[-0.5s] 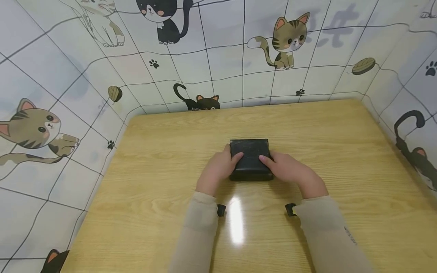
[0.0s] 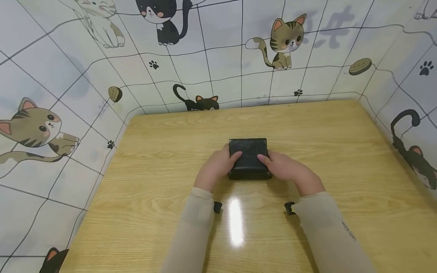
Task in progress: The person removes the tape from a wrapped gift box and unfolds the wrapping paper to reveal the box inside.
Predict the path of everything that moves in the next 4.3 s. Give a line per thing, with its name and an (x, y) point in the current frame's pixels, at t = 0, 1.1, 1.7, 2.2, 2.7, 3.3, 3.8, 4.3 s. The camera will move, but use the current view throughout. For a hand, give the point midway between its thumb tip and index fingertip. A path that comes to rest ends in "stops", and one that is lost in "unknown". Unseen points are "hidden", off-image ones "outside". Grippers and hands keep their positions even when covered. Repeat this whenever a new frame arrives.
gift box wrapped in black paper: (249, 159) (252, 148) (252, 157) (256, 164) (259, 163) stops
left hand: (237, 148) (239, 140) (253, 145) (245, 160) (250, 157) (262, 164) (261, 160) (264, 154)
right hand: (263, 153) (263, 139) (257, 145) (267, 156) (269, 155) (267, 158) stops

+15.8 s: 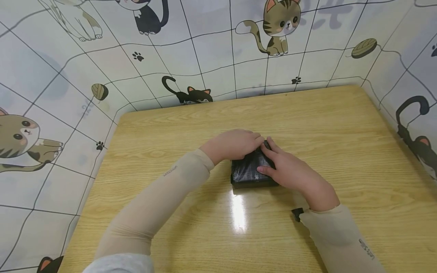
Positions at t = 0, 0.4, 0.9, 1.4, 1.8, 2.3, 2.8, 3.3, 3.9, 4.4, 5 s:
left hand: (257, 146) (259, 145) (254, 133) (252, 128) (250, 135) (245, 151) (247, 160) (239, 152) (242, 147) (249, 145) (249, 144)
right hand: (261, 156) (262, 156) (262, 156) (262, 156) (262, 157) (262, 156) (262, 156) (266, 154) (275, 174) (257, 164) unknown

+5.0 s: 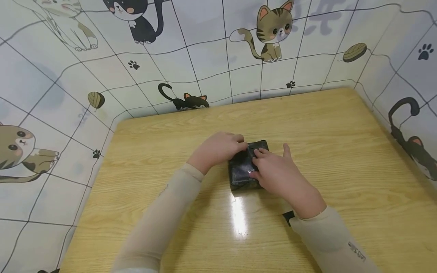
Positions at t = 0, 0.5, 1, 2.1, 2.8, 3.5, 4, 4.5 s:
left hand: (245, 148) (245, 147) (245, 147) (247, 149) (248, 142) (243, 134) (244, 127) (244, 147)

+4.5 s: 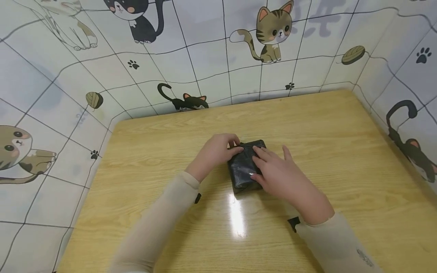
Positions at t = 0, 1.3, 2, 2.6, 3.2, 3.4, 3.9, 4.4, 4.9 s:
gift box wrapped in black paper: (248, 165) (248, 156) (252, 163) (250, 169) stops
left hand: (244, 148) (257, 180) (239, 154) (250, 152) (249, 150) (250, 151) (250, 146) (245, 137) (240, 128)
right hand: (255, 169) (269, 156) (263, 157) (259, 165) stops

